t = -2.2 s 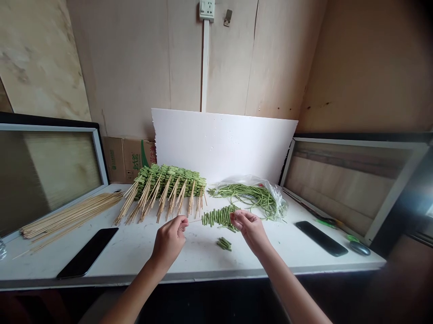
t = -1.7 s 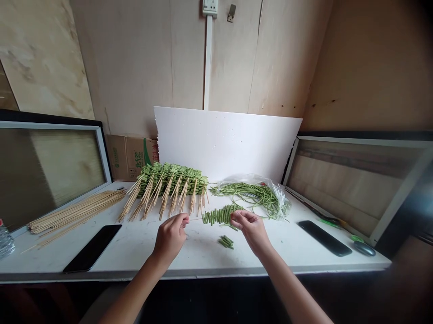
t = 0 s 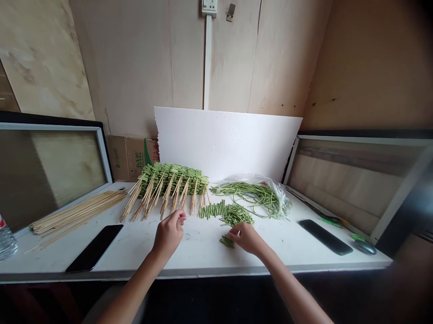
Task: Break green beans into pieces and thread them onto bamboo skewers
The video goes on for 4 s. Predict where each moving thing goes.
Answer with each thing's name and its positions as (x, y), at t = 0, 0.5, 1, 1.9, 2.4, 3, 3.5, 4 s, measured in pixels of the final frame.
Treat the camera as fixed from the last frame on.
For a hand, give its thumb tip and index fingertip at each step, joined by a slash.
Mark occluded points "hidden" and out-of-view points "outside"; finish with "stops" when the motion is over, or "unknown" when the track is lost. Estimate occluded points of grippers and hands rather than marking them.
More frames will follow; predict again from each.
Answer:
bamboo skewer full of green bean pieces: (206, 212) (207, 213) (209, 213) (211, 216) (211, 216) (211, 217) (211, 219) (217, 215)
left hand: (178, 220)/(185, 218) (179, 220)/(186, 219) (180, 220)/(187, 219) (181, 222)/(189, 221) (179, 224)/(189, 222) (176, 226)/(189, 222) (176, 228)/(189, 223) (191, 221)/(198, 223)

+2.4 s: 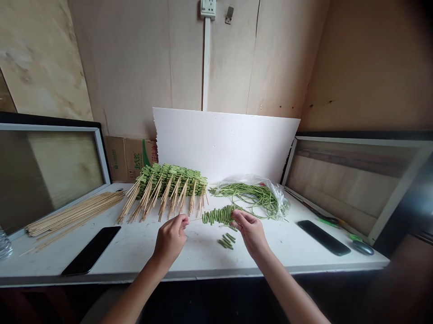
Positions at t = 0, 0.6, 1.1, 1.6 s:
left hand: (177, 225)/(187, 223) (175, 228)/(187, 224) (174, 230)/(188, 225) (189, 222)/(196, 224)

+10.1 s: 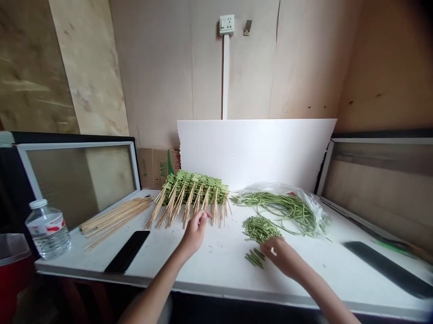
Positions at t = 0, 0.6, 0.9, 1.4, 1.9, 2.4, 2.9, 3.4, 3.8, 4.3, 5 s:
thin bamboo skewer: (212, 208) (228, 217) (239, 217) (249, 228) (251, 232) (252, 232) (252, 234) (252, 234) (251, 232) (250, 233) (252, 236)
short green bean piece: hidden hidden (269, 225) (290, 215) (288, 218) (288, 220) (286, 220) (286, 220) (288, 217) (285, 219) (285, 220)
left hand: (204, 213)/(209, 217) (215, 227)/(219, 227) (221, 231)/(221, 231) (229, 239)/(230, 238) (232, 243)/(233, 242) (230, 242)/(231, 243) (230, 242)/(232, 243) (230, 242)/(232, 243) (227, 239)/(228, 240) (221, 239)/(230, 242) (229, 240)/(231, 247)
right hand: (261, 247)/(263, 255) (261, 251)/(256, 248) (271, 227)/(267, 226) (295, 217)/(286, 214) (293, 220)/(287, 216) (291, 221)/(286, 220) (290, 223)/(285, 222) (290, 223)/(285, 223) (293, 219)/(286, 220) (289, 222)/(282, 222) (290, 224)/(283, 224)

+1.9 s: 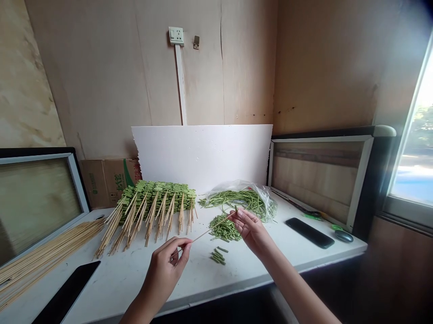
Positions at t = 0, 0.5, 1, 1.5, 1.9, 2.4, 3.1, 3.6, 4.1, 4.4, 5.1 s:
short green bean piece: (236, 211) (236, 213) (234, 213) (233, 213) (235, 211) (233, 212) (233, 214) (229, 217) (220, 226) (232, 212) (236, 209)
left hand: (189, 247)/(191, 246) (187, 246)/(190, 247) (187, 246)/(191, 247) (187, 246)/(191, 246) (184, 245)/(187, 245) (178, 246)/(188, 247) (188, 245)/(191, 251) (183, 251)/(191, 253) (186, 246)/(191, 252) stops
right hand: (239, 212)/(236, 210) (237, 214)/(235, 213) (236, 215)/(234, 215) (236, 215)/(234, 216) (239, 211)/(235, 213) (236, 215)/(232, 216) (235, 216)/(232, 217) (231, 219)/(228, 223) (219, 228)/(219, 222) (234, 215)/(231, 213) (239, 211)/(234, 211)

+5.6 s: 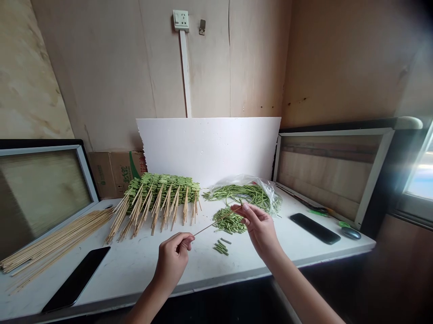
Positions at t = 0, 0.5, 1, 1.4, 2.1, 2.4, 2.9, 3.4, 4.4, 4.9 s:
thin bamboo skewer: (211, 225) (211, 226) (211, 230) (209, 232) (209, 235) (204, 225) (208, 226) stops
short green bean piece: (242, 204) (240, 206) (235, 209) (219, 223) (214, 227) (208, 220) (211, 221) stops
short green bean piece: hidden hidden hidden hidden hidden hidden (234, 218) (238, 209) (235, 210) (235, 209)
left hand: (189, 236)/(193, 241) (186, 240)/(194, 243) (186, 242)/(195, 245) (190, 239)/(196, 246) (195, 240)/(198, 253) (190, 235)/(193, 245) (192, 236)/(195, 247) (193, 238)/(196, 247) (189, 239)/(195, 245) (187, 239)/(193, 245)
right hand: (244, 205)/(239, 205) (242, 208)/(239, 207) (237, 211)/(234, 211) (222, 222)/(220, 223) (218, 227)/(215, 229) (225, 232)/(224, 233) (233, 217)/(232, 222) (242, 207)/(237, 209) (238, 212)/(235, 212) (238, 211)/(235, 211)

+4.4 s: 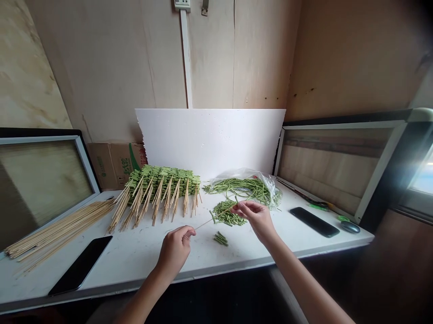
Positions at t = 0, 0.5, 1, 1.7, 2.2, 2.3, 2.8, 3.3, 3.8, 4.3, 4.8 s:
short green bean piece: (237, 202) (236, 201) (235, 202) (238, 201) (234, 204) (234, 204) (226, 212) (232, 207) (240, 198) (237, 198) (236, 200)
right hand: (239, 204)/(237, 205) (239, 203)/(236, 203) (236, 205)/(234, 205) (240, 202)/(237, 203) (235, 206)/(233, 207) (235, 207)/(233, 207) (223, 214)/(222, 216) (232, 208)/(229, 208) (243, 200)/(239, 200) (241, 201)/(237, 202) (239, 203)/(235, 203)

